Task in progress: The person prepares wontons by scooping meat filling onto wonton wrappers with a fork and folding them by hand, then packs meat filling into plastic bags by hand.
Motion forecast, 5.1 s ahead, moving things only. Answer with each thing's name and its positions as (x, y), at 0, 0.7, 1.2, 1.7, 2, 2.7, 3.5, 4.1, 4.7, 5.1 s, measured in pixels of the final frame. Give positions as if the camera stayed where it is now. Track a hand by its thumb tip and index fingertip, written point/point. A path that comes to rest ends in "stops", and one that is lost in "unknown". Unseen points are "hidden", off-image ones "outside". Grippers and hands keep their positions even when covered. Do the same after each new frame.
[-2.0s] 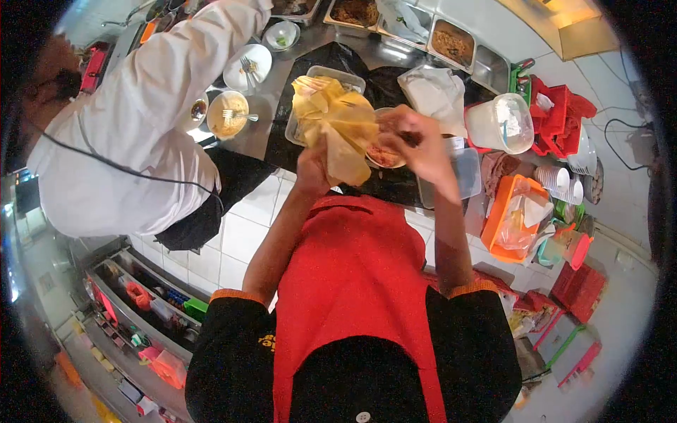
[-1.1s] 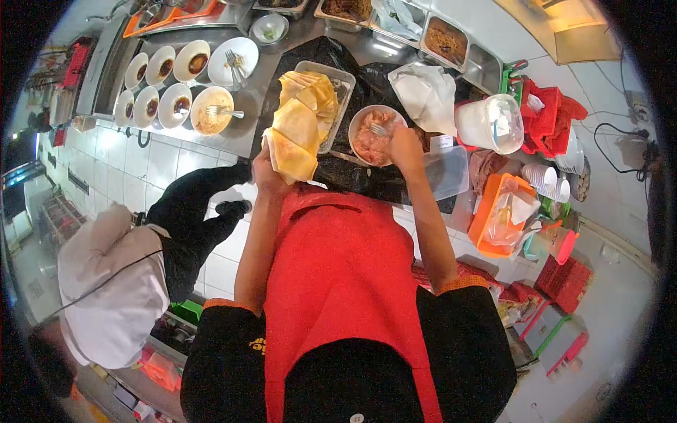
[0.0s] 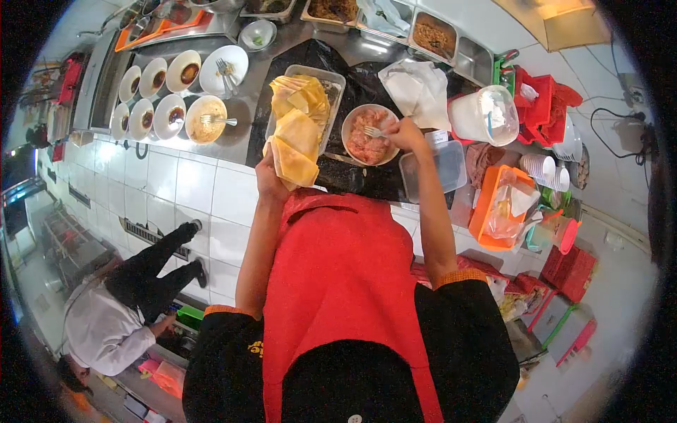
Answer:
stack of yellow wonton wrappers: (294, 148) hidden hidden (293, 149) (325, 143) (326, 139) (337, 140) (283, 144) (318, 148) (329, 137)
metal fork: (380, 133) (384, 122) (377, 124) (383, 136) (380, 135) (373, 128) (349, 128) (392, 124) (391, 130) (371, 123)
right hand: (391, 139)/(386, 133) (389, 128)/(393, 127) (383, 132)/(379, 125) (395, 141)/(388, 132) (394, 142)/(382, 134) (395, 137)/(379, 128) (357, 147)/(358, 134) (398, 131)/(397, 122) (399, 140)/(389, 130) (399, 145)/(390, 129)

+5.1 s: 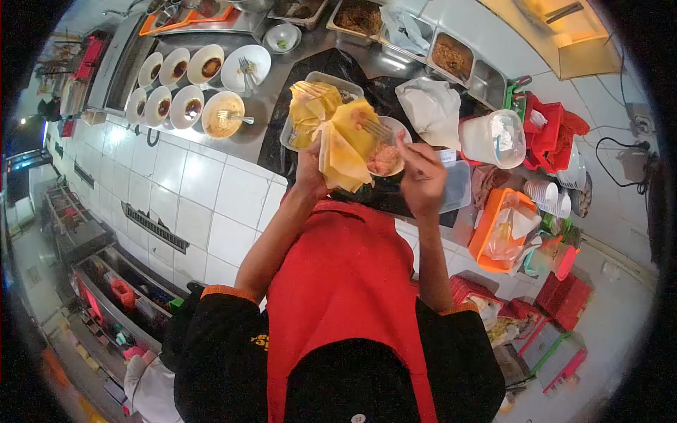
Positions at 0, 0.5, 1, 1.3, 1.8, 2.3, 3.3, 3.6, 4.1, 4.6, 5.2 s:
stack of yellow wonton wrappers: (346, 145) (347, 147) (341, 140) (367, 151) (302, 143) (296, 152) (304, 154) (304, 154) (301, 156) stops
metal fork: (387, 135) (399, 131) (404, 145) (404, 144) (407, 141) (391, 138) (385, 137) (381, 139) (382, 145) (379, 149) (377, 149)
left hand: (323, 133)/(345, 125) (327, 148)/(339, 136) (304, 127)/(332, 118) (345, 138)/(368, 140) (275, 137)/(296, 125) (266, 149)/(288, 138) (274, 148)/(296, 139) (273, 147)/(297, 140) (274, 150)/(294, 143) (270, 153)/(291, 144) (267, 154)/(289, 146)
right hand: (412, 158)/(404, 143) (420, 147)/(406, 135) (413, 156)/(408, 143) (389, 152)/(400, 148) (412, 153)/(412, 142) (397, 146)/(397, 142) (391, 142)/(393, 138) (387, 142)/(395, 137) (384, 151)/(390, 145) (385, 149)/(385, 145) (379, 151)/(389, 141)

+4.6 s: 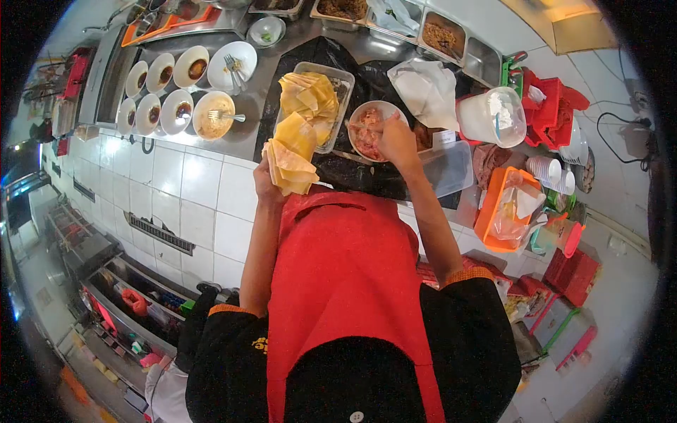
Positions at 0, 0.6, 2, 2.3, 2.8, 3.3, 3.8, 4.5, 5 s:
stack of yellow wonton wrappers: (292, 153) (293, 153) (329, 140) (334, 138) (358, 147) (305, 135) (234, 134) (311, 152) (305, 147)
metal fork: (376, 135) (373, 135) (380, 127) (373, 126) (378, 111) (327, 119) (364, 94) (386, 122) (377, 120)
left hand: (263, 150)/(284, 139) (261, 152)/(282, 141) (303, 145)/(321, 126) (292, 131)/(316, 114) (326, 139)/(349, 127) (276, 124)/(308, 116) (211, 137)/(224, 120) (298, 143)/(309, 138) (293, 138)/(303, 133)
right hand: (381, 135)/(381, 130) (375, 138)/(385, 127) (408, 136)/(389, 128) (392, 137)/(379, 127) (381, 142)/(379, 126) (312, 152)/(323, 125) (359, 106)/(363, 91) (393, 125)/(396, 122) (385, 126)/(389, 121)

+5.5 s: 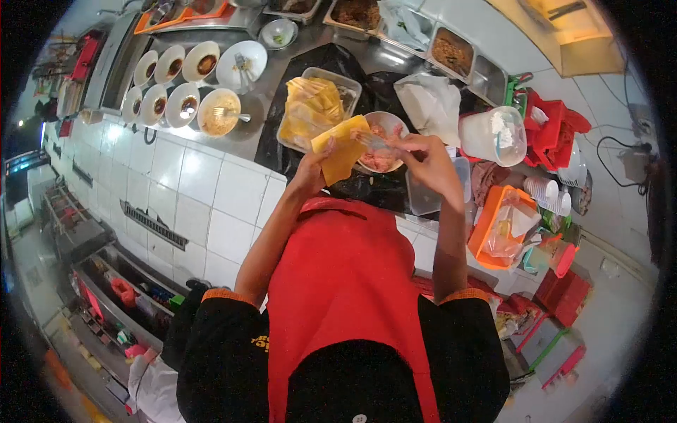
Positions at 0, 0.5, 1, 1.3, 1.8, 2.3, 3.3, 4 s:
stack of yellow wonton wrappers: (341, 148) (339, 144) (322, 131) (350, 147) (298, 137) (288, 147) (308, 152) (316, 155)
left hand: (331, 139)/(346, 134) (323, 134)/(340, 127) (301, 119)/(325, 109) (335, 135)/(350, 130) (295, 138)/(301, 123) (259, 148)/(280, 134) (286, 140)/(311, 134) (297, 143)/(318, 139)
right hand: (399, 152)/(390, 144) (404, 143)/(390, 132) (398, 150)/(391, 136) (376, 154)/(383, 142) (388, 150)/(387, 137) (376, 149)/(385, 141) (395, 144)/(390, 138) (407, 148)/(397, 141)

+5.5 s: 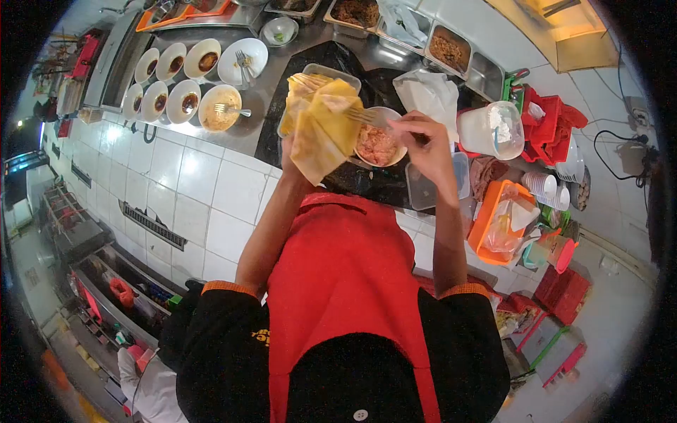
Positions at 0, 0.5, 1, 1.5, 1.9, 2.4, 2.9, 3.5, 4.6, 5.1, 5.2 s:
stack of yellow wonton wrappers: (324, 131) (345, 128) (293, 135) (293, 144) (297, 146) (298, 148) (297, 150) (301, 149) (336, 144) (337, 141) (332, 140)
metal fork: (379, 122) (361, 120) (394, 132) (378, 133) (407, 126) (399, 130) (388, 126) (404, 140) (391, 131) (385, 129) (369, 127)
left hand: (299, 119)/(329, 107) (329, 120)/(350, 119) (261, 135)/(282, 121) (265, 145)/(284, 132) (272, 139)/(294, 130) (274, 140)/(293, 133) (271, 143)/(294, 135) (276, 140)/(299, 132) (319, 128)/(342, 124) (315, 128)/(339, 123) (308, 125)/(336, 116)
right hand: (404, 134)/(392, 121) (364, 134)/(372, 124) (403, 134)/(401, 127) (395, 135)/(393, 131) (418, 130)/(418, 129) (416, 135)/(415, 133) (397, 135)/(396, 129) (417, 147)/(413, 141) (412, 141)/(401, 132) (393, 138)/(382, 129) (386, 139)/(379, 128)

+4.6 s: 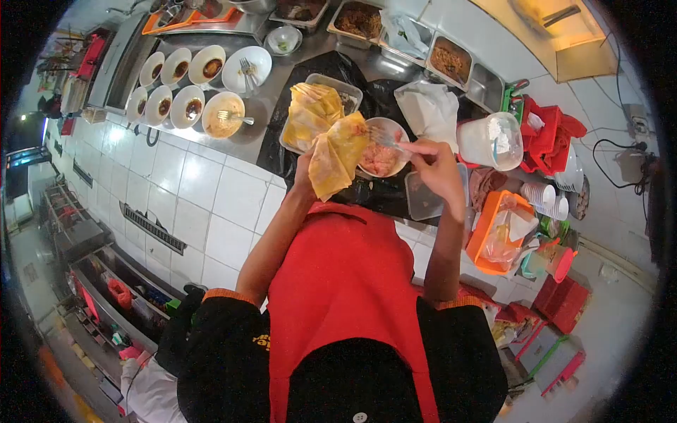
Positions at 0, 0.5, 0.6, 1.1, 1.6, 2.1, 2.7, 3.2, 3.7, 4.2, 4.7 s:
stack of yellow wonton wrappers: (337, 154) (338, 151) (333, 151) (342, 151) (345, 150) (349, 149) (332, 141) (284, 143) (292, 126) (303, 126) (319, 127)
metal fork: (391, 143) (385, 141) (369, 138) (380, 143) (395, 141) (404, 139) (354, 162) (383, 141) (379, 141) (373, 145) (359, 118)
left hand: (321, 139)/(344, 135) (317, 138)/(340, 134) (310, 135)/(337, 127) (318, 131)/(345, 127) (320, 138)/(342, 130) (316, 132)/(346, 127) (311, 131)/(332, 123) (257, 143)/(276, 130) (271, 115)/(290, 111) (291, 112)/(306, 112) (306, 109)/(330, 112)
right hand: (411, 152)/(401, 144) (393, 149)/(382, 140) (386, 150)/(379, 140) (397, 153)/(389, 145) (408, 146)/(395, 136) (416, 147)/(412, 137) (360, 178)/(353, 162) (386, 145)/(395, 141) (384, 146)/(392, 142) (383, 153)/(378, 146) (373, 141)/(367, 125)

